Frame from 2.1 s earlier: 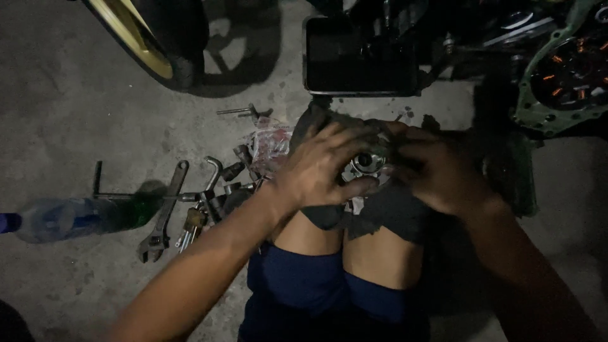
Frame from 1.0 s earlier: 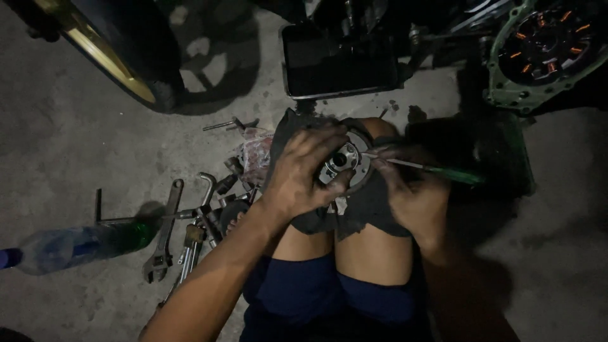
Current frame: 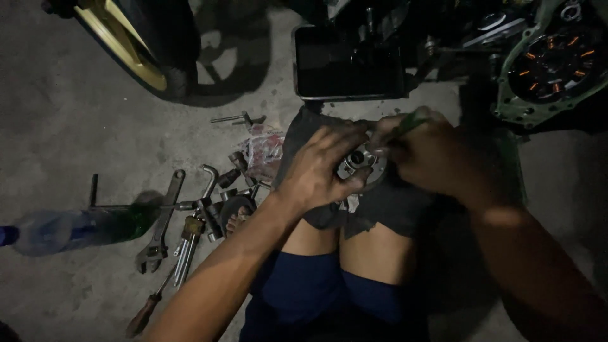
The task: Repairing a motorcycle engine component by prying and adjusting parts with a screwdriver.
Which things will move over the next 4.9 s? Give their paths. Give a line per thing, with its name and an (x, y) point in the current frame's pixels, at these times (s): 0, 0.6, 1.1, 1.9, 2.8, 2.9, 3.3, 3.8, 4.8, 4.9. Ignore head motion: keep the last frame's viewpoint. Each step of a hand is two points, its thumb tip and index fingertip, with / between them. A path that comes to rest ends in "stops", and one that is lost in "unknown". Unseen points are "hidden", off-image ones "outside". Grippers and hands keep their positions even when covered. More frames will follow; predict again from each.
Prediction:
green-handled screwdriver: (397, 132) (370, 119) (379, 116) (384, 124) (377, 120) (375, 121) (373, 116) (381, 124) (378, 125) (376, 126)
left hand: (365, 173)/(363, 135) (365, 172)/(361, 137) (365, 175)/(361, 135) (364, 176)/(363, 137) (350, 155)/(354, 142) (351, 154)/(353, 142) (349, 150)/(351, 144) (351, 147)/(354, 144) (353, 146)/(355, 138) (353, 145)/(355, 136)
right hand: (378, 149)/(376, 146) (370, 145)/(384, 149) (362, 148)/(372, 142) (365, 157)/(370, 146) (368, 149)/(366, 149) (367, 148)/(366, 150) (368, 148)/(366, 149) (366, 145)/(367, 146) stops

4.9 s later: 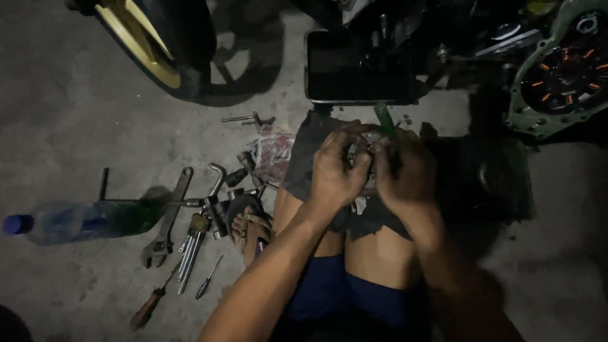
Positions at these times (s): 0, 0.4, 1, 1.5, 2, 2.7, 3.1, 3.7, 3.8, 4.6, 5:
green-handled screwdriver: (389, 129) (421, 112) (394, 215) (396, 209) (405, 209) (427, 215) (442, 219) (394, 163) (382, 167) (348, 187) (350, 179)
thin metal retaining ring: hidden (371, 156) (368, 160) (367, 155) hidden hidden (257, 225) hidden hidden hidden hidden
left hand: (365, 148)/(367, 139) (369, 148)/(370, 142) (371, 154)/(372, 146) (359, 157)/(359, 140) (369, 184)/(372, 139) (303, 142)/(309, 125) (245, 230)/(256, 234) (368, 215)/(367, 180) (364, 214)/(366, 188) (364, 205)/(362, 190) (364, 205)/(362, 186)
right hand: (377, 145)/(379, 149) (401, 139)/(393, 136) (375, 217)/(397, 209) (385, 209)/(396, 205) (392, 211)/(406, 204) (405, 221)/(417, 205) (410, 227)/(409, 218) (397, 186)/(396, 171) (392, 184)/(390, 172) (391, 179)/(378, 185) (387, 185)/(388, 181)

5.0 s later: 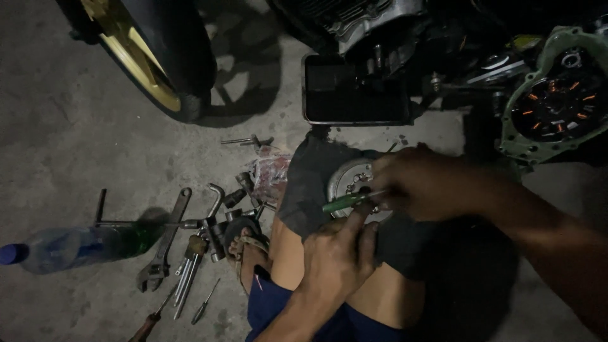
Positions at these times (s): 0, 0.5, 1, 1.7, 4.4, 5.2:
green-handled screwdriver: (353, 199) (437, 163) (363, 177) (352, 169) hidden hidden
round metal flywheel rotor: (361, 192) (367, 197) (333, 182) (324, 181) hidden hidden
metal starter clutch ring with rollers: hidden hidden hidden hidden (278, 186) (266, 190)
left hand: (369, 228)/(367, 209) (367, 231)/(357, 199) (333, 215)/(315, 169) (314, 189)/(303, 167) (273, 185)/(261, 175) (254, 192)/(254, 190)
right hand: (391, 206)/(392, 202) (424, 203)/(422, 175) (325, 214)/(347, 169) (330, 200)/(337, 172) unknown

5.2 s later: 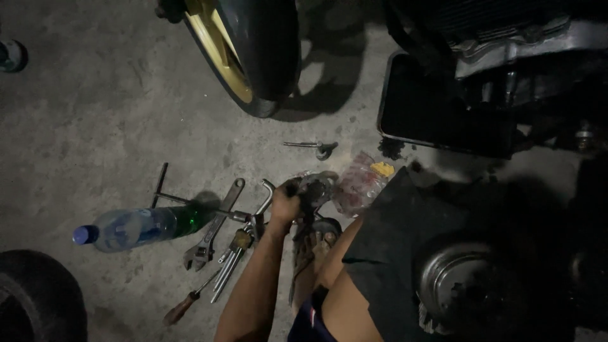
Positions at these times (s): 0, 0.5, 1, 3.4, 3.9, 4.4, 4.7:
metal starter clutch ring with rollers: (312, 191) (379, 193) (561, 271) (574, 324) (566, 319) (513, 280) (525, 281)
left hand: (299, 191)/(299, 187) (361, 183)/(363, 176) (506, 284)/(490, 248) (511, 308)/(533, 276) (503, 310)/(510, 275) (528, 326)/(545, 302) (520, 324)/(527, 298)

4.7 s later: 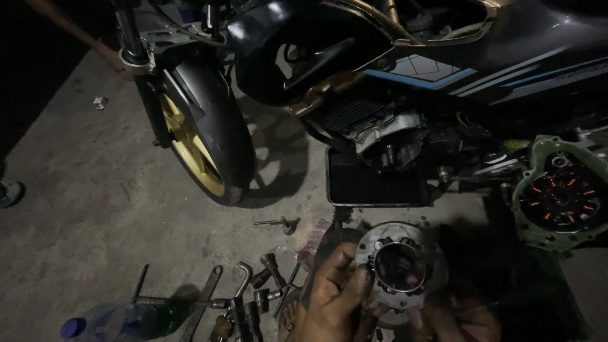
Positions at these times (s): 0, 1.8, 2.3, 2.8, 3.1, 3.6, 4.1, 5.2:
green-handled screwdriver: (494, 305) hidden hidden hidden hidden hidden (449, 272) (452, 272)
metal starter clutch ring with rollers: (398, 265) (387, 271) (386, 269) (390, 251) (383, 235) (388, 240) (380, 237) (376, 237)
left hand: (362, 271)/(370, 260) (336, 281)/(351, 273) (338, 278)/(354, 283) (346, 252)/(378, 252) (350, 244)/(360, 259) (364, 249)/(359, 234) (357, 244)/(354, 233) (352, 241)/(354, 237)

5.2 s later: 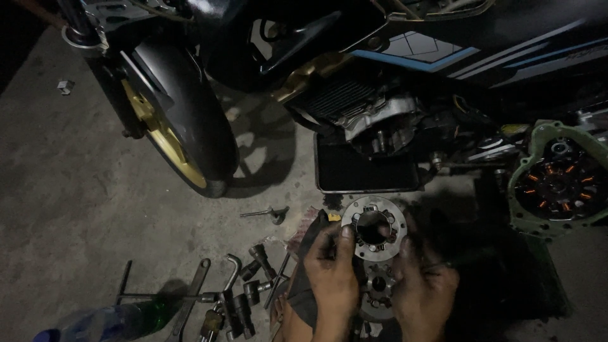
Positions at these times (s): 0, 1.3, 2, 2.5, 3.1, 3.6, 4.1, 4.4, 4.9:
green-handled screwdriver: (454, 263) (455, 274) (458, 283) (454, 287) (457, 279) stops
left hand: (347, 234)/(349, 229) (339, 231)/(348, 227) (336, 228)/(352, 232) (335, 228)/(347, 244) (337, 228)/(349, 238) (340, 230)/(352, 233) stops
right hand: (407, 246)/(395, 250) (406, 253)/(405, 253) (409, 259)/(406, 266) (406, 267)/(406, 262) (408, 253)/(409, 246) (410, 250)/(407, 243) (409, 249)/(404, 248) (407, 249)/(407, 239) (410, 248)/(403, 262)

